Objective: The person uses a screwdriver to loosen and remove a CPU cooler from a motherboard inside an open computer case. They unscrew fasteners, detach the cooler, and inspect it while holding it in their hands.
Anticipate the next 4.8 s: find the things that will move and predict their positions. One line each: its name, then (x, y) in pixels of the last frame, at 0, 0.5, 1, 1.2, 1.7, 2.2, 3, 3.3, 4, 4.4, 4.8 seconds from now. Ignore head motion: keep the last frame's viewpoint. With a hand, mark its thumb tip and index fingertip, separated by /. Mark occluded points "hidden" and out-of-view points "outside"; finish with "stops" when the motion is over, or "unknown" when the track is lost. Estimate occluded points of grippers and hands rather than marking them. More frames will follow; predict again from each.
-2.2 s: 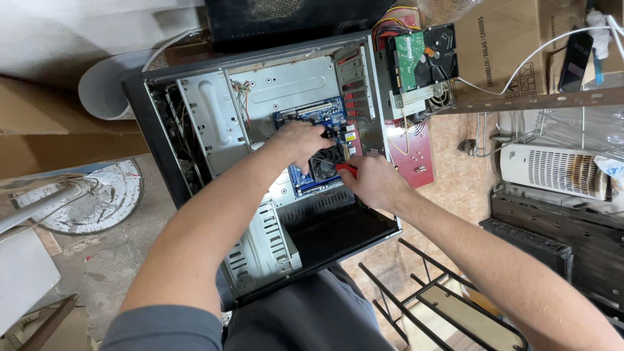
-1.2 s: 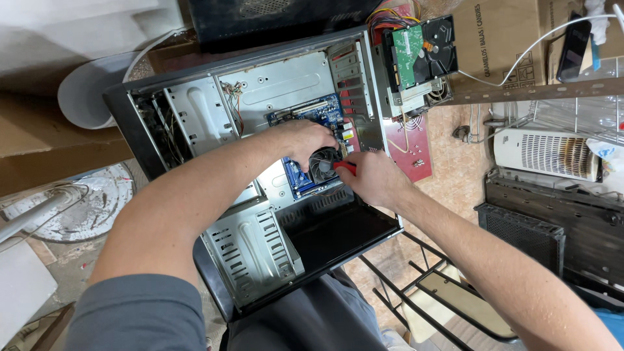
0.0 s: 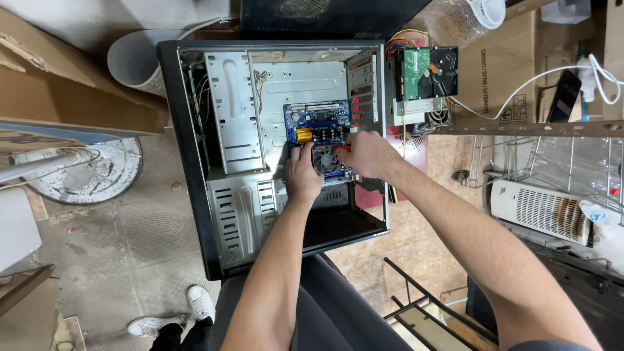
right hand: (337, 155)/(346, 156) (333, 152)/(344, 153) (350, 151)/(343, 147) (349, 156)/(346, 150) (327, 149)/(342, 161) (332, 149)/(343, 153) (338, 151)/(347, 153) (348, 153)/(349, 155) (338, 152)/(347, 150) (331, 146)/(328, 142) (333, 147)/(337, 142)

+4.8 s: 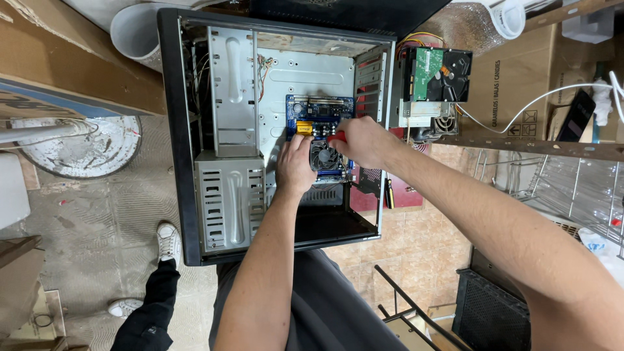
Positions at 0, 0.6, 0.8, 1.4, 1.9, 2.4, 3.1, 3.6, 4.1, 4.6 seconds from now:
red-handled screwdriver: (336, 137) (326, 143) (327, 143) (330, 143) (333, 143) (398, 170) (354, 189) stops
black and yellow screwdriver: (389, 186) (389, 186) (389, 186) (389, 186) (389, 186) (389, 186) (388, 180) (421, 179) (358, 146) (344, 140)
left hand: (313, 174)/(312, 141) (311, 174)/(310, 141) (311, 174)/(310, 141) (310, 175)/(309, 142) (312, 174)/(310, 140) (315, 174)/(310, 136) (322, 175)/(314, 136) (321, 177)/(311, 137) (342, 163)/(301, 141) (340, 160)/(298, 143)
right hand: (333, 143)/(339, 139) (330, 150)/(333, 148) (324, 153)/(327, 155) (339, 147)/(329, 147) (334, 148)/(341, 147) (402, 188)/(408, 172) (383, 191)/(390, 189) (415, 190)/(423, 184) (368, 161)/(370, 148) (349, 147)/(352, 144)

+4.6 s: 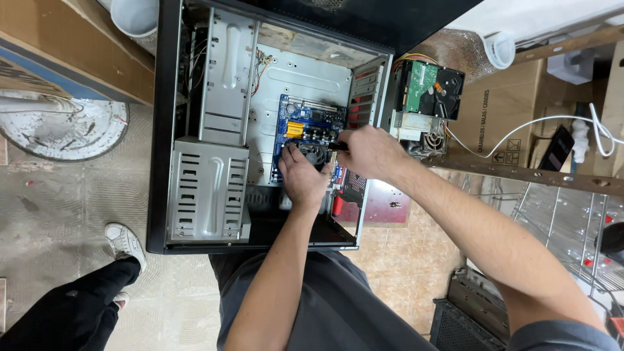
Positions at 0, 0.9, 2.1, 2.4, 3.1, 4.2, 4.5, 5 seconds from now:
black and yellow screwdriver: (336, 146) (334, 146) (331, 140) (330, 138) hidden (328, 140) (325, 141) hidden
left hand: (330, 168)/(290, 146) (313, 180)/(301, 140) (303, 178)/(300, 143) stops
right hand: (340, 153)/(344, 151) (338, 155)/(340, 148) (338, 147)/(332, 148) (336, 153)/(334, 142) (330, 155)/(328, 152) (333, 149)/(335, 146) (329, 147)/(336, 147) (330, 153)/(325, 146)

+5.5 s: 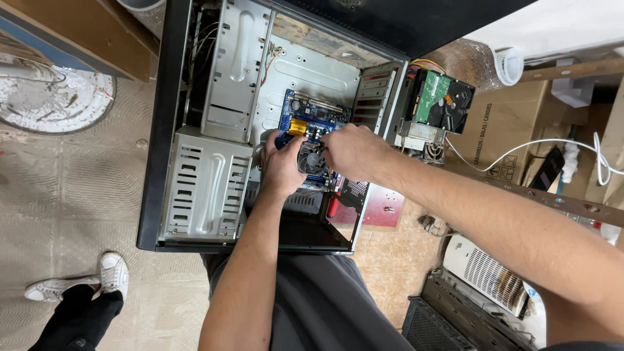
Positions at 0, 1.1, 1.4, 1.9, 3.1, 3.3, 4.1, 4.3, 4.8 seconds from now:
black and yellow screwdriver: hidden hidden hidden (343, 154) hidden hidden hidden (336, 146) (326, 155)
left hand: (303, 177)/(302, 141) (303, 175)/(304, 140) (303, 176)/(305, 142) (303, 176)/(305, 137) (303, 178)/(306, 142) (303, 178)/(306, 142) (301, 179)/(305, 143) (302, 179)/(300, 137) (322, 161)/(326, 145)
right hand: (326, 157)/(333, 159) (334, 156)/(332, 154) (341, 157)/(334, 154) (351, 167)/(347, 152) (333, 157)/(338, 162) (333, 155)/(337, 162) (343, 154)/(335, 150) (346, 163)/(345, 150) (312, 187)/(326, 159)

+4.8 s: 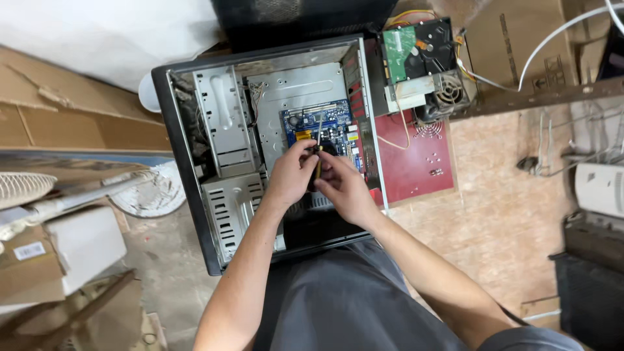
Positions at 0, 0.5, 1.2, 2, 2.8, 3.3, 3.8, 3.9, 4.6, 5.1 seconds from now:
black and yellow screwdriver: (319, 150) (304, 124) hidden hidden hidden hidden hidden hidden (315, 151) (308, 154)
left hand: (317, 157)/(317, 142) (304, 128)/(311, 120) (281, 153)/(291, 151) (291, 149)/(291, 152) (296, 158)/(299, 164) (303, 164)/(301, 168) (304, 161)/(306, 159) (309, 163)/(308, 164) (303, 159)/(298, 161) (289, 158)/(299, 150)
right hand: (318, 182)/(321, 153) (379, 171)/(371, 160) (319, 180)/(314, 146) (322, 176)/(316, 151) (320, 170)/(312, 154) (318, 171)/(312, 154) (315, 174)/(311, 156) (322, 175)/(316, 157) (311, 175)/(309, 153) (312, 175)/(309, 150)

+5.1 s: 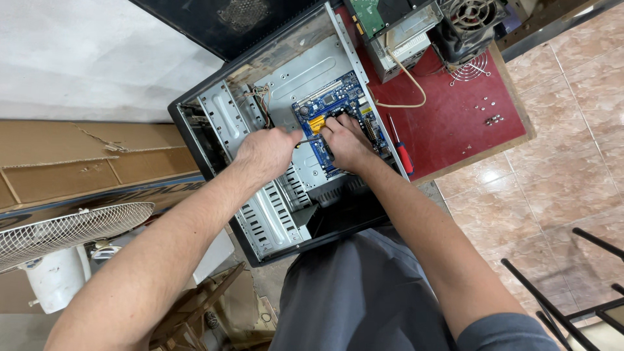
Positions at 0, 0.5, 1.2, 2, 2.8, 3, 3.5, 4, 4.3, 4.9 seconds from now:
red-handled screwdriver: (400, 145) (400, 145) (400, 145) (457, 127) (295, 147) (300, 141) (307, 139) (315, 135) (313, 140) (307, 150)
black and yellow screwdriver: (300, 142) (302, 130) (421, 132) stops
left hand: (284, 151)/(297, 140) (302, 145)/(293, 131) (338, 155)/(330, 120) (344, 148)/(342, 128) (293, 154)/(293, 150) (297, 152)/(296, 148) (298, 152)/(299, 149) (299, 144)/(303, 145) (300, 144)/(301, 147) (308, 155)/(301, 159)
right hand: (335, 159)/(325, 135) (317, 143)/(313, 112) (419, 142)/(425, 133) (444, 134)/(458, 126) (338, 165)/(327, 128) (339, 162)/(331, 131) (340, 159)/(331, 133) (340, 159)/(330, 135) (339, 162)/(331, 137) (334, 167)/(328, 126)

